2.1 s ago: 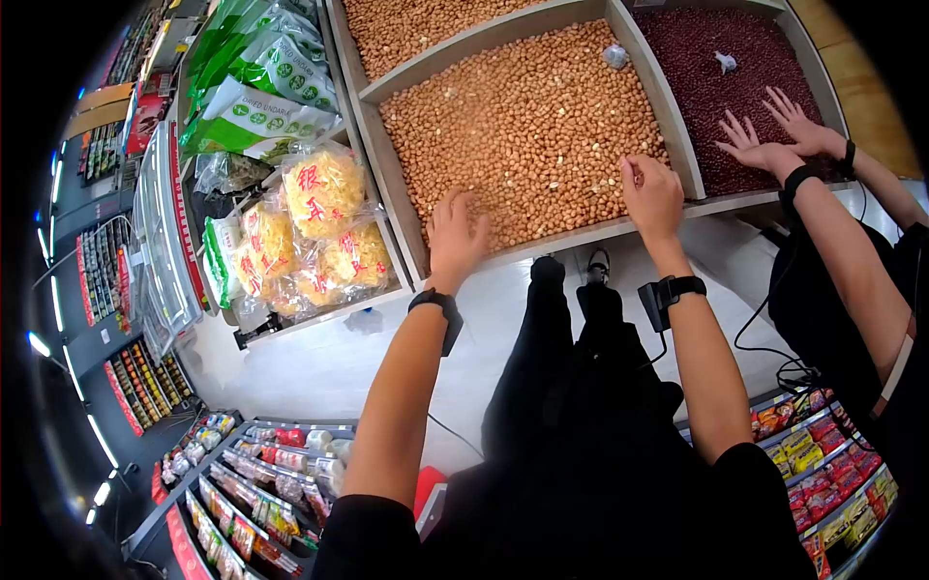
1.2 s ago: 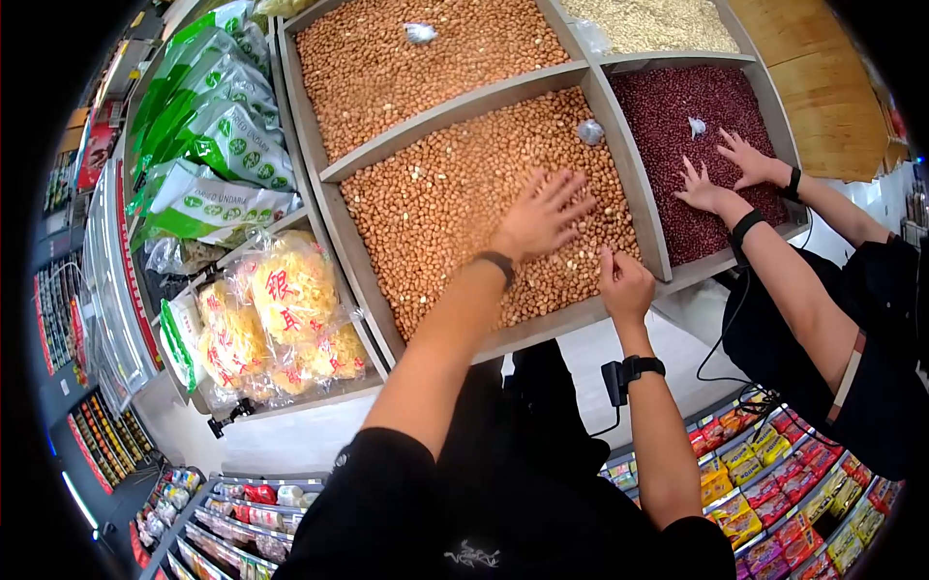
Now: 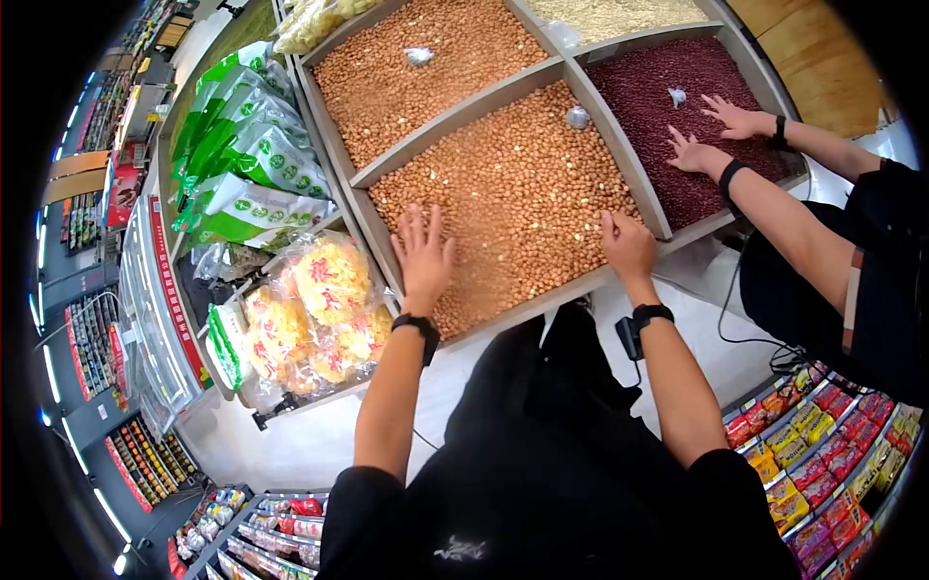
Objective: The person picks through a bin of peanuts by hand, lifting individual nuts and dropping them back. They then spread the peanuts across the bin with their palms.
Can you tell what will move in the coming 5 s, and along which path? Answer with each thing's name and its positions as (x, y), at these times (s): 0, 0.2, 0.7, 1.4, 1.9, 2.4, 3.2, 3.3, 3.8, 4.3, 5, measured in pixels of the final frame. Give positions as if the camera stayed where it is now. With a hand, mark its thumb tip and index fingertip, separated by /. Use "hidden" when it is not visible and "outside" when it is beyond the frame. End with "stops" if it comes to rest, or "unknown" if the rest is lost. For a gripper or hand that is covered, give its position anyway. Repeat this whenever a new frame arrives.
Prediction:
left hand: (451, 236)/(438, 203) (475, 283)/(456, 254) (457, 295)/(457, 297) (460, 297)/(459, 303) stops
right hand: (604, 209)/(609, 225) (607, 215)/(607, 211) (603, 235)/(600, 222) (597, 219)/(598, 215) (598, 214)/(601, 216) (621, 206)/(623, 184) (563, 226)/(564, 224) (543, 196)/(545, 193) (515, 181)/(516, 176) (523, 174)/(528, 172) (590, 222)/(593, 221)

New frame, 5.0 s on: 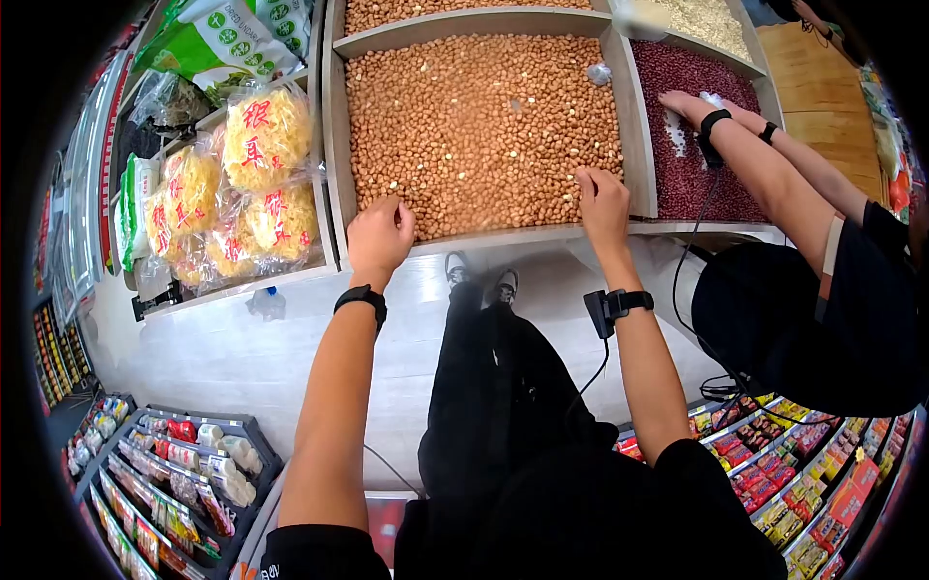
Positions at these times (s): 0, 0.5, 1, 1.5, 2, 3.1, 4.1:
right hand: (583, 168)/(584, 170) (583, 175)/(585, 169) (577, 175)/(582, 172) (579, 176)/(582, 173) (587, 177)/(584, 170) (585, 98)/(590, 87) (545, 150)/(549, 138)

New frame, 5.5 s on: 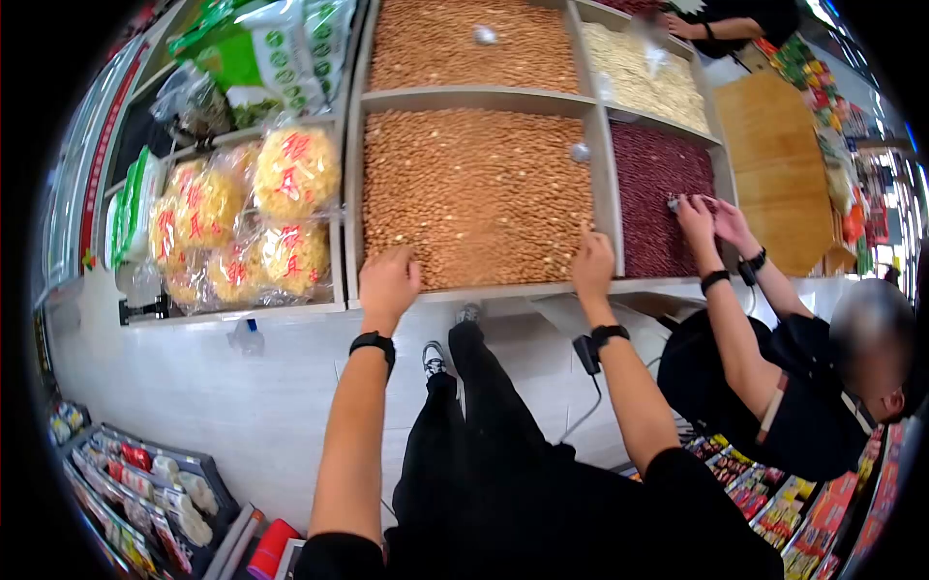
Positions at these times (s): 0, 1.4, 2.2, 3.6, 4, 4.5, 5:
left hand: (413, 257)/(409, 257) (411, 259)/(408, 260) (409, 258)/(406, 262) (483, 242)/(480, 229) (487, 230)/(484, 220) (465, 254)/(458, 255) (422, 258)/(422, 253)
right hand: (586, 235)/(583, 223) (568, 240)/(575, 238) (506, 255)/(504, 245) (565, 233)/(566, 233) (564, 236)/(564, 236) (561, 227)/(559, 228) (828, 183)/(818, 174)

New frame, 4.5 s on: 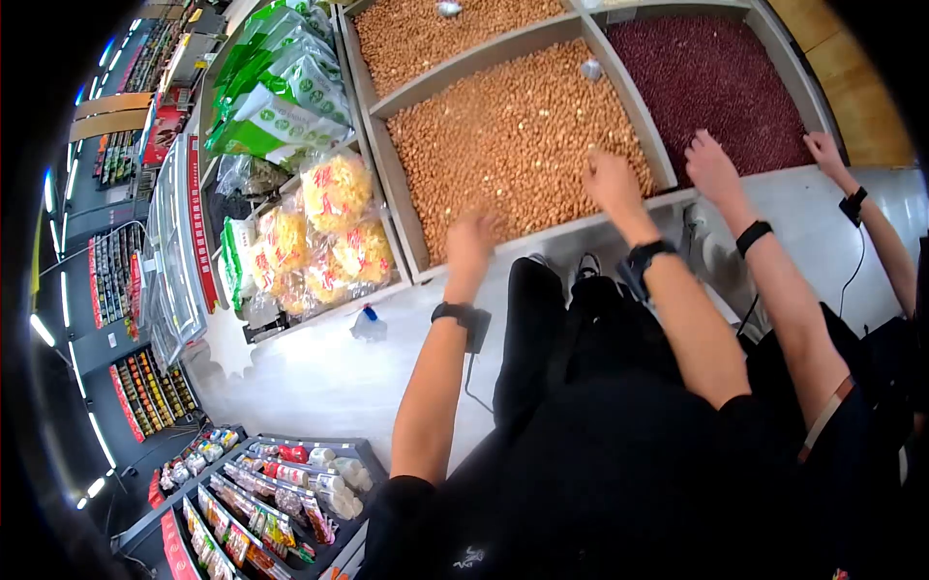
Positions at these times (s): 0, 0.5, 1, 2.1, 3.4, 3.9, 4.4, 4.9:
left hand: (493, 210)/(490, 213) (465, 224)/(466, 220) (466, 215)/(463, 219) (466, 211)/(457, 199) (516, 229)/(513, 231) (501, 210)/(502, 225) (470, 168)/(476, 167) (475, 133)/(468, 126)
right hand: (584, 153)/(586, 155) outside (580, 167)/(590, 177) (585, 180)/(593, 176) (561, 154)/(549, 163) (567, 104)/(553, 116) (556, 100)/(541, 100) (586, 174)/(586, 168)

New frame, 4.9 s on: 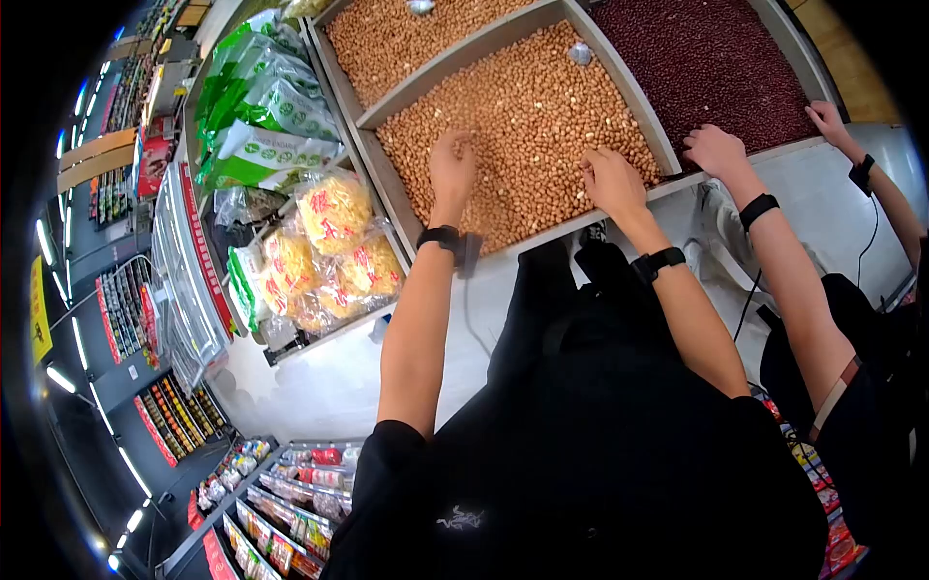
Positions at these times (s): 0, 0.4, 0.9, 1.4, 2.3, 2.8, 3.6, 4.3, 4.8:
left hand: (467, 136)/(460, 128) (491, 207)/(487, 183) (538, 217)/(540, 213) (500, 166)/(508, 165) (473, 222)/(460, 206) (514, 228)/(507, 221) (522, 225)/(517, 234) (518, 218)/(510, 231) (510, 212)/(507, 224)
right hand: (587, 167)/(587, 161) (557, 211)/(550, 197) (568, 200)/(564, 198) (566, 145)/(560, 144) (518, 157)/(511, 141) (528, 226)/(540, 223) (530, 217)/(540, 216) (528, 215)/(547, 214) (535, 188)/(544, 183)

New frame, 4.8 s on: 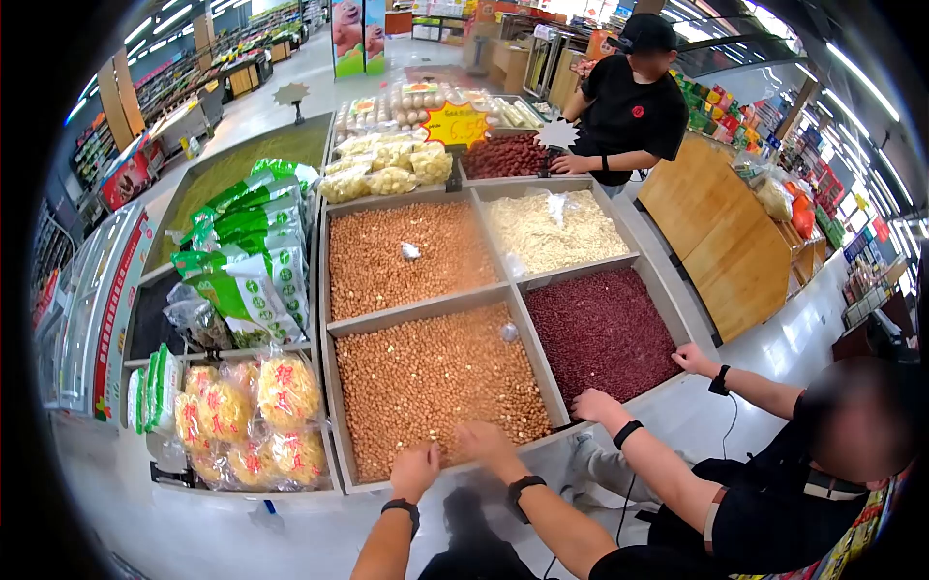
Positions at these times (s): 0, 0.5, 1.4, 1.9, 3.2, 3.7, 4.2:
left hand: (437, 443)/(430, 453) (434, 445)/(427, 454) (433, 439)/(421, 450) (416, 437)/(409, 454) (414, 457)/(409, 458) (406, 429)/(410, 446) (387, 445)/(386, 440)
right hand: (459, 428)/(464, 427) (461, 422)/(467, 427) (465, 423)/(472, 433) (467, 425)/(464, 431) (494, 437)/(498, 428) (483, 446)/(488, 445) (473, 449)/(485, 449)

